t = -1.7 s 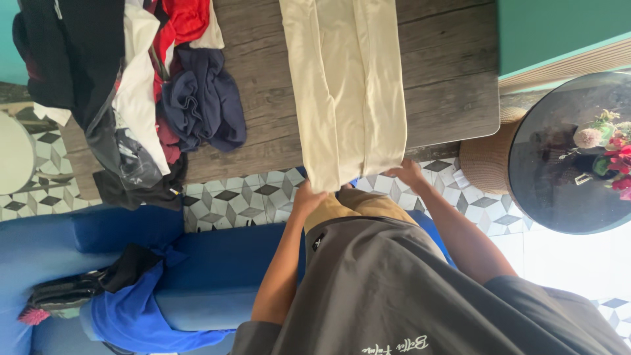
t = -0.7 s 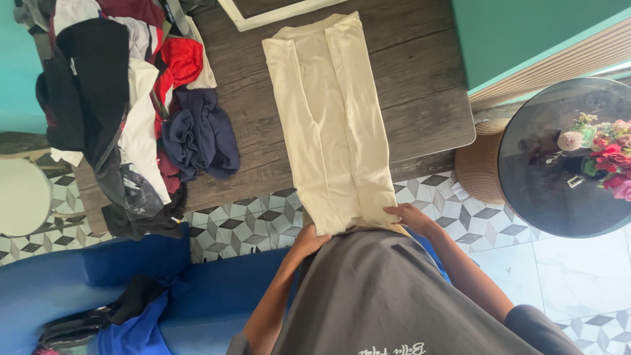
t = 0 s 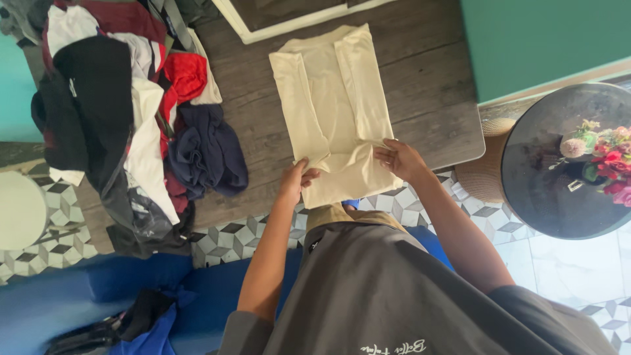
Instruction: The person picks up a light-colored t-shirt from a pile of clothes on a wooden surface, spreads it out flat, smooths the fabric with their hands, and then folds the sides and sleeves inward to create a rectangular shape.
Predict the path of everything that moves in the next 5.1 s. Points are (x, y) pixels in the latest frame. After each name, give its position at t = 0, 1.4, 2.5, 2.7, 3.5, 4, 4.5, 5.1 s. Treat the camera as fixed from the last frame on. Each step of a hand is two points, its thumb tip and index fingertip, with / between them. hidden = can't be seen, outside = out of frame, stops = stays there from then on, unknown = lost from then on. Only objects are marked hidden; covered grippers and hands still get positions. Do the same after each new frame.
left hand: (304, 158)/(309, 162) (307, 149)/(295, 138) (296, 120)/(277, 113) (300, 145)/(290, 147) (301, 189)/(299, 190) (300, 193)/(296, 195) (298, 185)/(294, 187) (291, 114)/(287, 119)
right hand: (388, 140)/(383, 141) (382, 137)/(392, 128) (385, 107)/(393, 100) (394, 136)/(393, 137) (399, 161)/(401, 169) (395, 173)/(396, 174) (400, 158)/(401, 157) (377, 104)/(381, 99)

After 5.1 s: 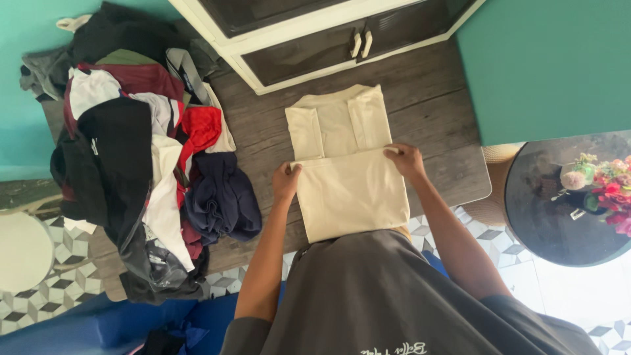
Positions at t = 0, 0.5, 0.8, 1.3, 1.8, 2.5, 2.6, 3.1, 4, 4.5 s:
left hand: (300, 165)/(297, 169) (334, 188)/(321, 167) (335, 193)/(324, 170) (341, 200)/(334, 176) (322, 218)/(310, 196) (332, 246)/(320, 221) (332, 259)/(323, 236) (325, 248)/(322, 242) (298, 155)/(296, 153) (294, 136)/(288, 140)
right hand: (385, 153)/(389, 146) (342, 187)/(342, 163) (364, 195)/(367, 168) (347, 205)/(350, 179) (402, 192)/(415, 170) (390, 234)/(399, 206) (398, 245)/(402, 218) (404, 232)/(405, 220) (397, 144)/(407, 132) (382, 121)/(390, 112)

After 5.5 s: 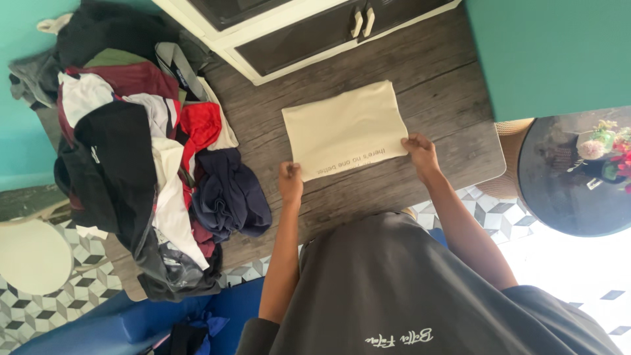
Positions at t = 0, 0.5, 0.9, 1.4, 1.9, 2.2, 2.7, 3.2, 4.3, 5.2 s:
cream t-shirt: (345, 131) (343, 133) (341, 139) (343, 138) (349, 154) stops
left hand: (297, 163)/(296, 167) (307, 180)/(301, 180) (302, 183)/(297, 183) (309, 189)/(297, 188) (293, 184)/(279, 161) (324, 146)/(310, 125) (322, 146)/(306, 127) (322, 146)/(306, 127) (332, 173)/(315, 151) (333, 180)/(316, 158)
right hand: (401, 140)/(400, 138) (404, 149)/(405, 148) (402, 149)/(404, 148) (403, 159)/(406, 159) (409, 147)/(414, 135) (338, 151)/(333, 126) (378, 110)/(387, 82) (354, 163)/(354, 137) (392, 145)/(406, 120) (365, 168)/(368, 140)

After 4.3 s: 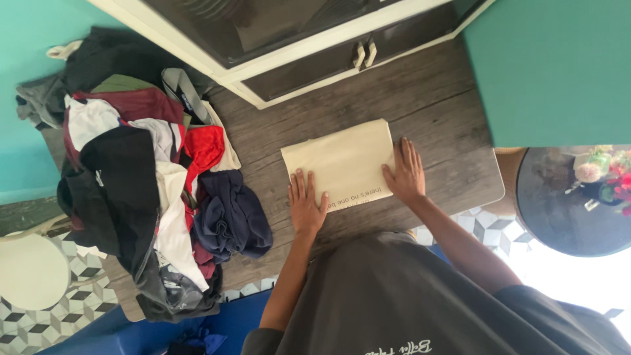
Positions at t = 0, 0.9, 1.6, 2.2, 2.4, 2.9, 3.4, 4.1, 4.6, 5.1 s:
left hand: (326, 193)/(309, 172) (327, 201)/(310, 179) (343, 175)/(334, 153) (322, 164)/(315, 144) (329, 174)/(322, 155) (332, 176)/(321, 155) (335, 190)/(322, 168) (322, 187)/(299, 173) (340, 201)/(320, 188) (327, 187)/(305, 173)
right hand: (385, 166)/(398, 142) (358, 189)/(360, 162) (356, 163)/(360, 137) (343, 173)/(338, 150) (348, 170)/(342, 149) (356, 171)/(361, 145) (361, 180)/(369, 152) (367, 183)/(372, 156) (377, 183)/(379, 156) (373, 161)/(371, 135)

